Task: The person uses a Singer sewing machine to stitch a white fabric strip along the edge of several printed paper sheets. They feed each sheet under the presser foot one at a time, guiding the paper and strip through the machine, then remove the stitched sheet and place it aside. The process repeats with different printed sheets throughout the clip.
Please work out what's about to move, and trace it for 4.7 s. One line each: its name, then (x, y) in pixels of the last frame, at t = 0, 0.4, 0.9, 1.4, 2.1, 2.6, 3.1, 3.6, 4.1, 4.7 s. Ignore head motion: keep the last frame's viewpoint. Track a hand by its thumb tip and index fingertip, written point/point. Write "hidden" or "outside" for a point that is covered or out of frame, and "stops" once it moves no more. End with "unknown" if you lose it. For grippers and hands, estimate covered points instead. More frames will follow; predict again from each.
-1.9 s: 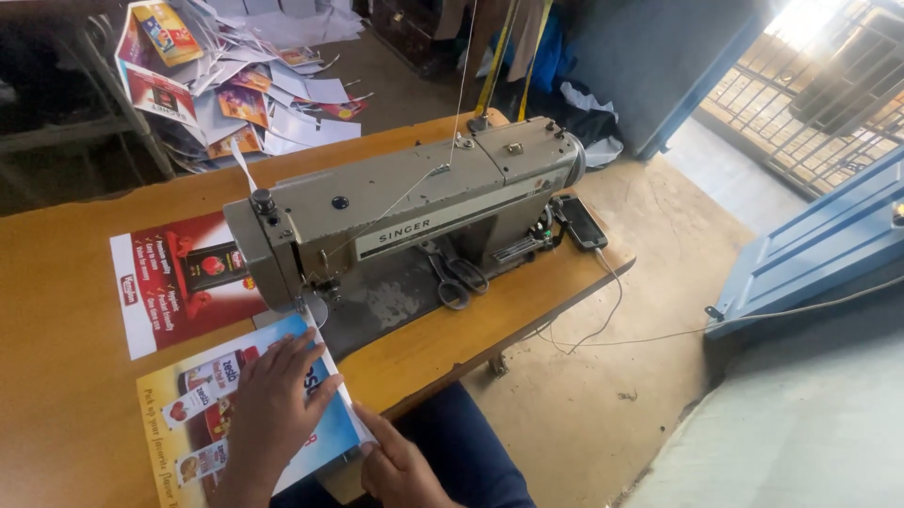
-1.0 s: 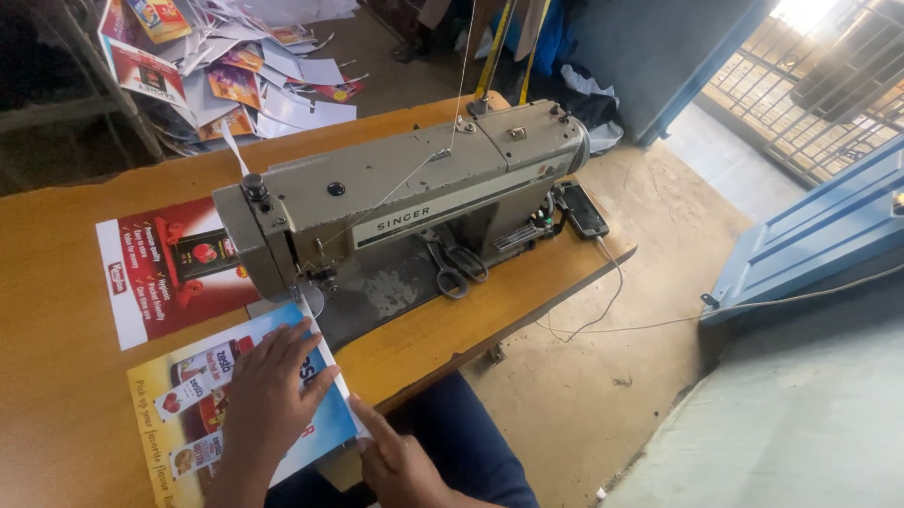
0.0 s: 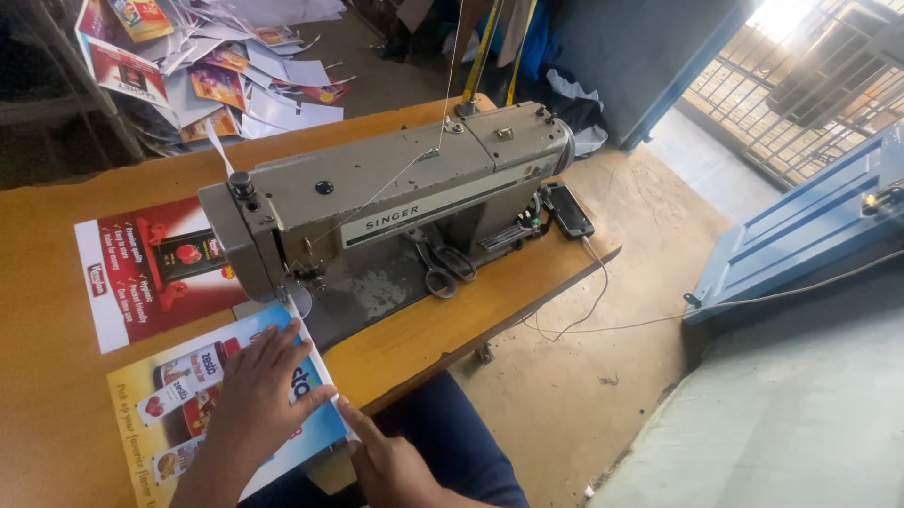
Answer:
yellow and blue Zesta printed sheet: (223, 409) (224, 409) (222, 410) (223, 411) (231, 408) (221, 401) (214, 375) (222, 380) (218, 379) (206, 354)
left hand: (331, 388)/(311, 344) (332, 393)/(314, 357) (336, 401)/(320, 365) (341, 409)/(319, 366) (338, 406)/(318, 367) (339, 392)/(313, 360) (329, 371)/(299, 339) (322, 374)/(305, 351) (334, 384)/(313, 359) (322, 376)/(313, 354)
right hand: (350, 443)/(339, 399) (352, 444)/(344, 402) (355, 445)/(343, 405) (354, 448)/(341, 416) (371, 459)/(345, 415) (358, 445)/(336, 404) (344, 424)/(325, 385) (360, 433)/(339, 402) (361, 435)/(337, 404) (345, 409)/(324, 382)

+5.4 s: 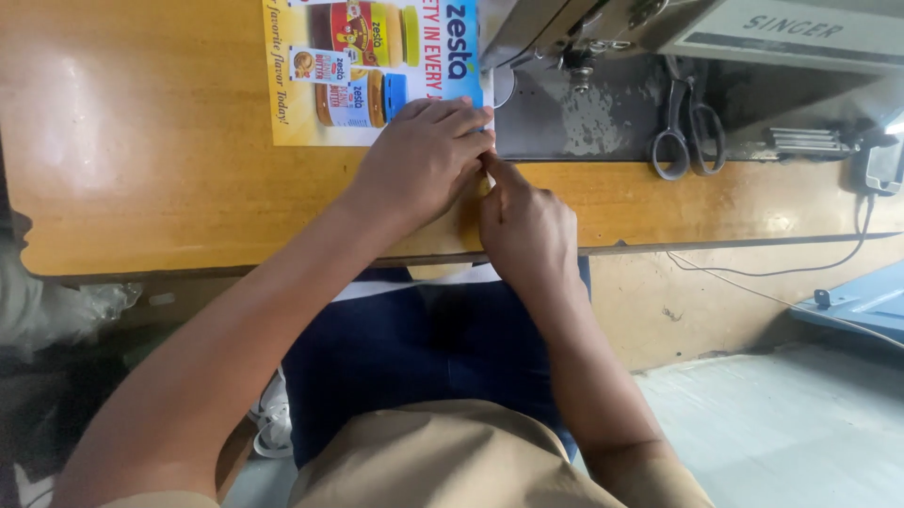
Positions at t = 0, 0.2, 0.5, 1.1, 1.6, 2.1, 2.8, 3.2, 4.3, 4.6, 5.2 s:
yellow and blue Zesta printed sheet: (373, 42) (372, 33) (372, 29) (377, 50) (378, 77) (373, 25) stops
white fabric strip: (490, 134) (490, 116) (490, 147) (493, 206) (496, 215) (486, 182) (490, 189) (487, 193) (491, 201) (489, 191) (489, 200)
left hand: (486, 161)/(488, 150) (477, 145)/(485, 136) (481, 136)/(482, 132) (500, 168)/(491, 149) (508, 225)/(498, 190) (490, 248)/(495, 227) (210, 280)/(205, 273) outside outside outside outside
right hand: (496, 189)/(485, 157) (498, 181)/(485, 142) (496, 182)/(487, 137) (503, 282)/(500, 238) (503, 292)/(504, 248) (496, 293)/(500, 251) (499, 291)/(501, 247) (499, 293)/(499, 248) stops

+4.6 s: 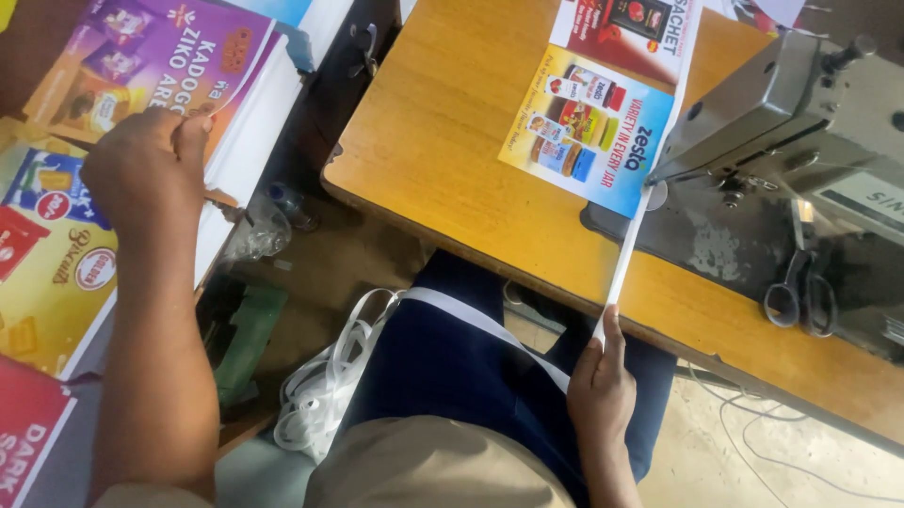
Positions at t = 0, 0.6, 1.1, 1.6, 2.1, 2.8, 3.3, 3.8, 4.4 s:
purple and orange Kadogo printed sheet: (148, 78) (242, 31) (546, 256) (551, 262) (542, 269) (542, 268) (546, 267) (540, 263) (539, 261)
white fabric strip: (623, 262) (621, 268) (625, 280) (628, 286) (630, 285) (622, 285) (629, 274) stops
left hand: (197, 111)/(182, 142) (243, 6)/(207, 50) (618, 340)/(587, 341) (611, 318)/(604, 298) (611, 279)/(615, 264) (609, 268)/(641, 254) (622, 297)/(646, 253) (606, 300)/(626, 251) (607, 304)/(627, 252)
right hand: (597, 346)/(612, 312) (593, 347)/(611, 311) (617, 344)/(626, 306) (614, 340)/(621, 310) (613, 340)/(629, 307) (597, 351)/(608, 317) (595, 350)/(610, 319) (610, 332)/(623, 305) (615, 337)/(629, 307)

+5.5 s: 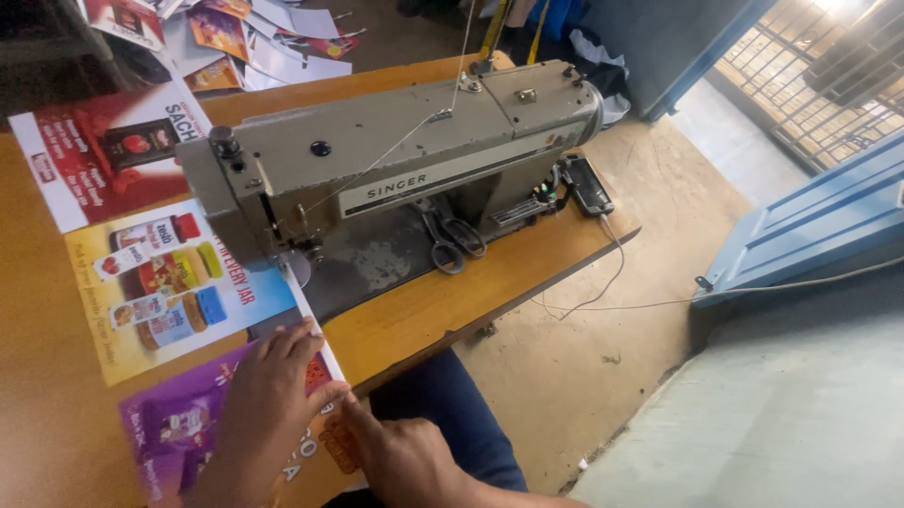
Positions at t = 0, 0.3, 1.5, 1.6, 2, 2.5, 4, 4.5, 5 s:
purple and orange Kadogo printed sheet: (237, 430) (247, 439) (232, 414) (231, 412) (223, 398) (218, 383) (208, 389) (210, 379) (212, 379)
white fabric strip: (329, 358) (329, 360) (315, 345) (314, 343) (305, 331) (300, 320) (320, 363) stops
left hand: (346, 390)/(320, 336) (347, 391)/(322, 341) (339, 365)/(309, 325) (335, 362)/(307, 321) (328, 348)/(299, 311) (323, 338)/(292, 300) (335, 386)/(309, 339) stops
right hand: (355, 442)/(342, 394) (368, 448)/(348, 398) (346, 412)/(327, 382) (343, 407)/(326, 379) (337, 394)/(319, 366) (332, 382)/(314, 351) (352, 440)/(337, 394) (356, 440)/(332, 395) (360, 448)/(336, 388)

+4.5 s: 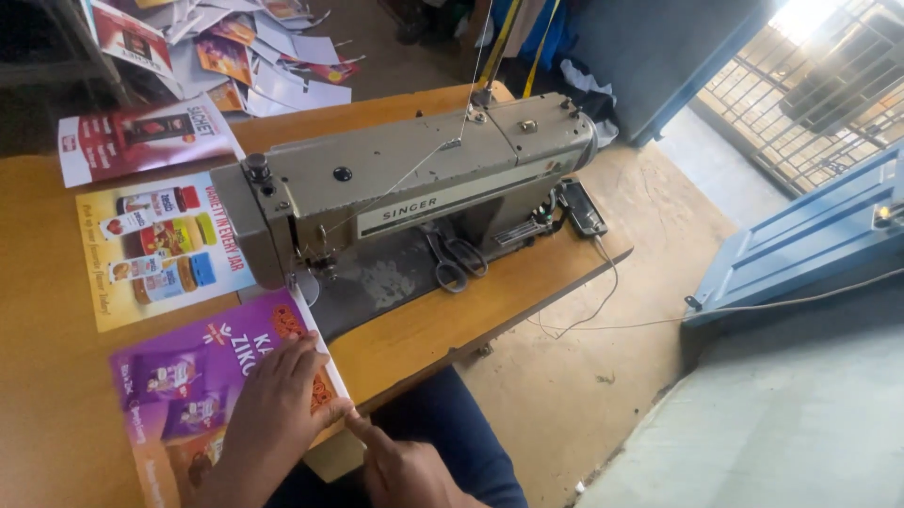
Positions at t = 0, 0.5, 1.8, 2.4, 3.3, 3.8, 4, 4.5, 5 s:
purple and orange Kadogo printed sheet: (223, 395) (226, 395) (220, 397) (224, 395) (226, 391) (231, 391) (230, 391) (214, 360) (206, 331)
white fabric strip: (333, 373) (335, 374) (332, 375) (336, 376) (336, 374) (335, 374) (336, 374) (325, 352) (321, 344)
left hand: (351, 406)/(322, 353) (350, 404)/(323, 355) (348, 403)/(323, 348) (352, 403)/(325, 348) (350, 400)/(325, 348) (353, 400)/(324, 349) (351, 395)/(325, 346) (338, 368)/(315, 335) (319, 357)/(322, 355)
right hand: (369, 456)/(345, 410) (371, 464)/(348, 403) (366, 463)/(348, 413) (372, 450)/(348, 405) (366, 457)/(353, 407) (368, 458)/(349, 406) (372, 452)/(349, 401) (358, 417)/(338, 381) (349, 389)/(332, 361)

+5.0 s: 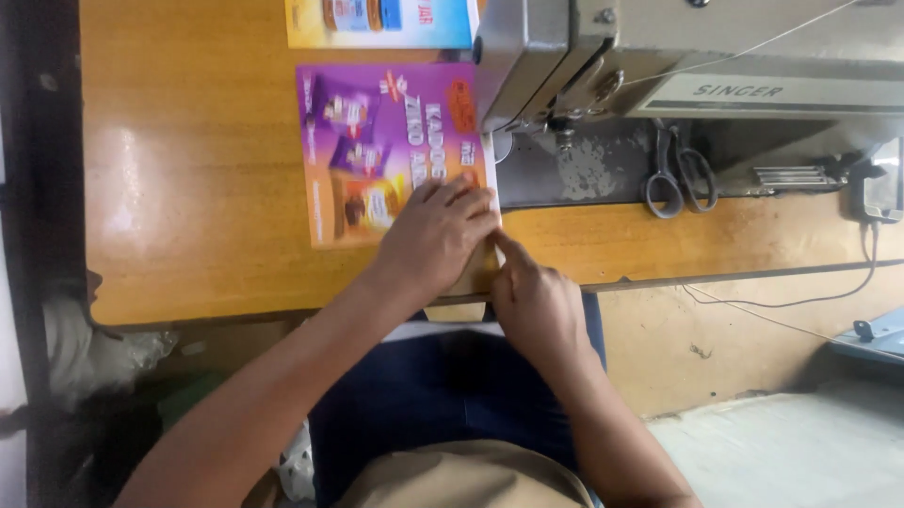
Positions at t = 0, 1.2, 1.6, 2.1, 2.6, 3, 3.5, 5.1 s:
purple and orange Kadogo printed sheet: (395, 152) (391, 111) (391, 114) (390, 120) (390, 115) (392, 106) (387, 87) (378, 96)
white fabric strip: (496, 214) (499, 241) (501, 255) (501, 260) (501, 260) (501, 252) (498, 231) (497, 262)
left hand: (492, 229)/(493, 226) (496, 235)/(498, 214) (514, 244)/(490, 224) (508, 227)/(496, 201) (527, 282)/(498, 232) (526, 275)/(501, 227) (522, 246)/(495, 204) outside
right hand: (507, 274)/(497, 236) (507, 311)/(505, 263) (516, 319)/(505, 277) (511, 327)/(509, 280) (512, 339)/(506, 292) (516, 335)/(507, 286) (507, 312)/(503, 264) (510, 354)/(512, 301)

